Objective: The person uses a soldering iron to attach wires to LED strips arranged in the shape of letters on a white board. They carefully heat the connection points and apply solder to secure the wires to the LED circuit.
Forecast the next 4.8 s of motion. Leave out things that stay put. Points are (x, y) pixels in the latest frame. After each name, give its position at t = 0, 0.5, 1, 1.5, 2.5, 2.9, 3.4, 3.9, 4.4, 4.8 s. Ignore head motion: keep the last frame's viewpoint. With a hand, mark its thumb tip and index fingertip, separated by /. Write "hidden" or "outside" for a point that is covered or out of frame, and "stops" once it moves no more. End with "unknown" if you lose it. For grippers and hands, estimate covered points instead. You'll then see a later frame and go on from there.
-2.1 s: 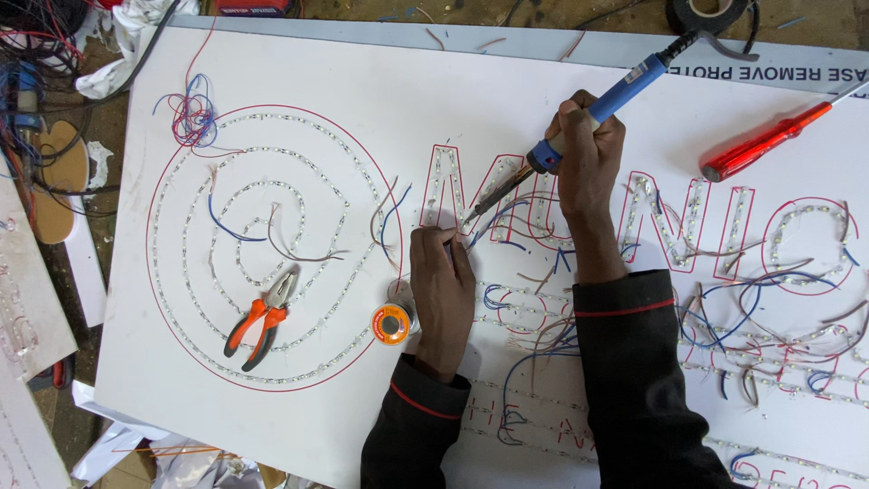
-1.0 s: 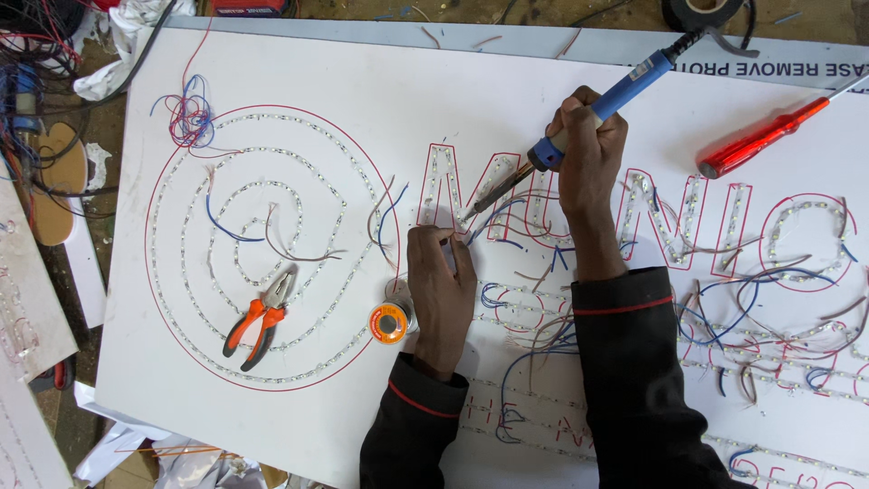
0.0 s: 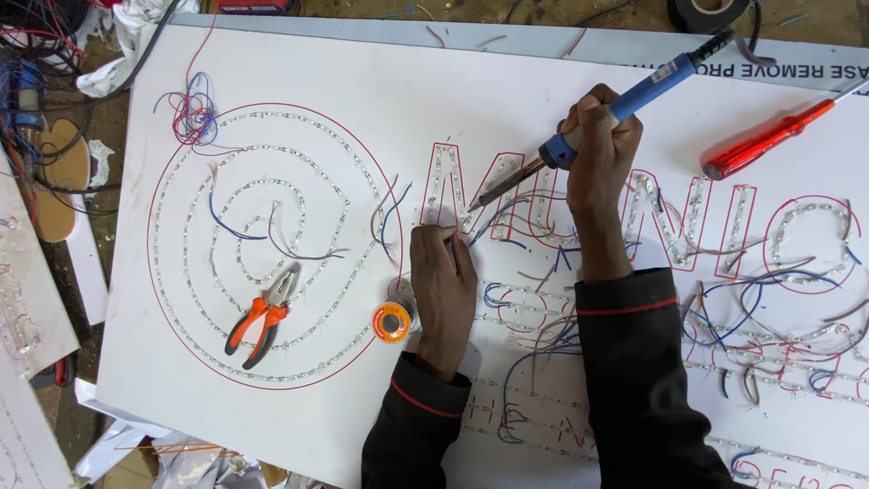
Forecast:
blue soldering iron: (592, 128) (589, 126) (601, 118) (605, 123) (638, 116) (615, 117) (605, 122) (607, 122) (582, 128) (570, 131)
orange solder spool: (392, 322) (392, 322) (392, 322) (399, 330) (386, 134) stops
short blue wire: (388, 213) (388, 213) (388, 213) (388, 213) (388, 213) (398, 191) (416, 198) (435, 205) (435, 218) (435, 229)
left hand: (455, 236)/(457, 234) (450, 244)/(450, 239) (454, 251)/(455, 240) (412, 331)/(402, 297) (371, 160)/(367, 122) (398, 195)/(396, 196) (446, 220)/(445, 213) (438, 208)/(446, 227) (416, 249)/(422, 245) (433, 246)/(439, 225)
right hand: (584, 103)/(568, 134) (585, 97)/(568, 128) (610, 82)/(586, 117) (620, 78)/(592, 113) (668, 79)/(639, 102) (639, 81)/(615, 108) (624, 79)/(604, 113) (629, 81)/(608, 112) (593, 84)/(575, 118) (577, 88)/(564, 123)

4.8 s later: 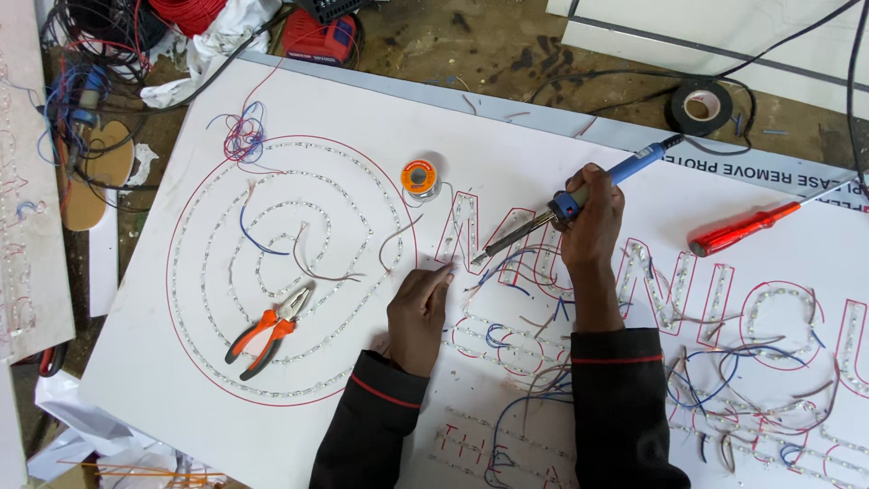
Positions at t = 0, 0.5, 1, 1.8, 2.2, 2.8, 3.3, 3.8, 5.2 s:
short blue wire: (449, 266) (457, 274) (457, 274) (457, 272) (454, 275) (454, 293) stops
left hand: (444, 282)/(452, 263) (451, 280)/(457, 270) (445, 279)/(462, 278) (447, 281)/(454, 273) (449, 277)/(451, 271) (476, 276)/(466, 287) (473, 277)/(469, 282) (470, 275)/(469, 276) (469, 273)/(468, 273)

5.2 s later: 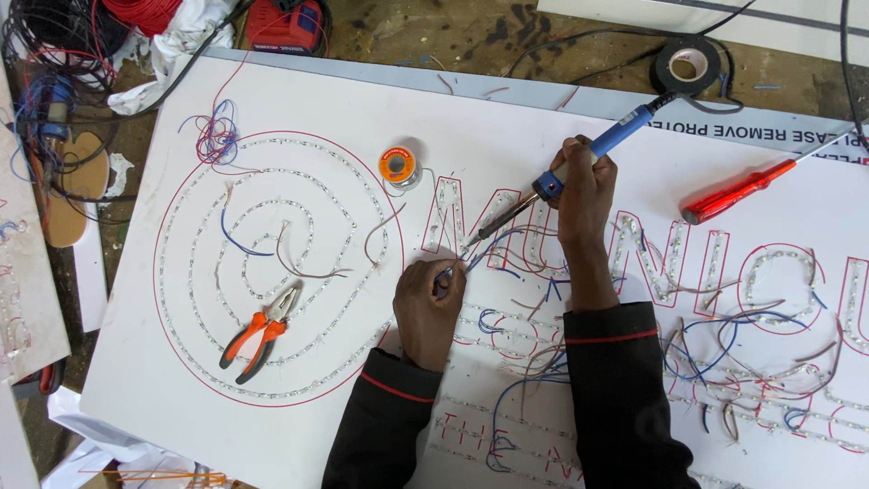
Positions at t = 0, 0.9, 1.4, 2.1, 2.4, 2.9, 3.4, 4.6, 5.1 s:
left hand: (456, 261)/(455, 260) (457, 261)/(456, 260) (456, 261)/(455, 266) (457, 261)/(456, 271) (456, 261)/(455, 269) (457, 260)/(454, 263) (460, 265)/(451, 260) (435, 261)/(439, 259) (436, 262)/(439, 260)
right hand: (568, 139)/(556, 168) (572, 137)/(560, 165) (585, 135)/(570, 165) (588, 135)/(574, 167) (589, 134)/(575, 166) (588, 133)/(573, 165) (587, 133)/(570, 164) (561, 136)/(549, 169) (558, 140)/(548, 169)

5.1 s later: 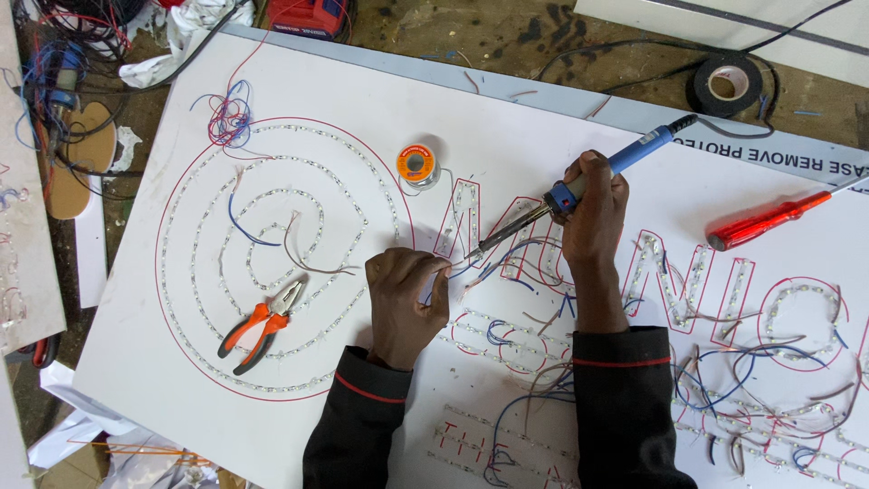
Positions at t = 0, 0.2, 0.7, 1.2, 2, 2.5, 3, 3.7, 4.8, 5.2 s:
left hand: (449, 266)/(451, 264) (446, 264)/(450, 263) (439, 263)/(443, 260) (447, 263)/(450, 260) (446, 263)/(450, 262) (461, 265)/(462, 263) (468, 266)/(468, 262) stops

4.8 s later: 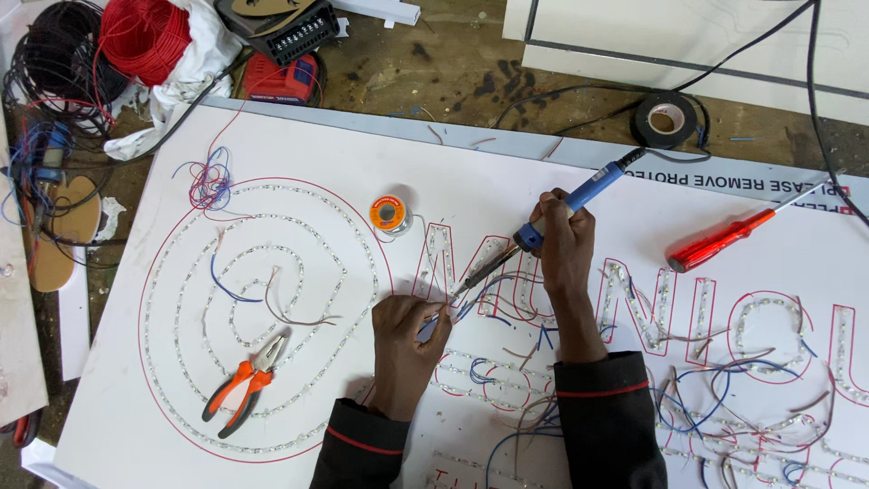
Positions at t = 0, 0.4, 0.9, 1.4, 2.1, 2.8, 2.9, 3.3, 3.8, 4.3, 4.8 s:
blue soldering iron: (545, 224) (546, 224) (557, 220) (559, 220) (560, 220) (566, 217) (565, 217) (549, 223) stops
right hand: (548, 197)/(536, 222) (548, 191)/(536, 220) (561, 187)/(547, 215) (563, 188)/(548, 215) (564, 188)/(549, 215) (570, 185)/(554, 212) (570, 186)/(554, 213) (551, 190)/(540, 219) stops

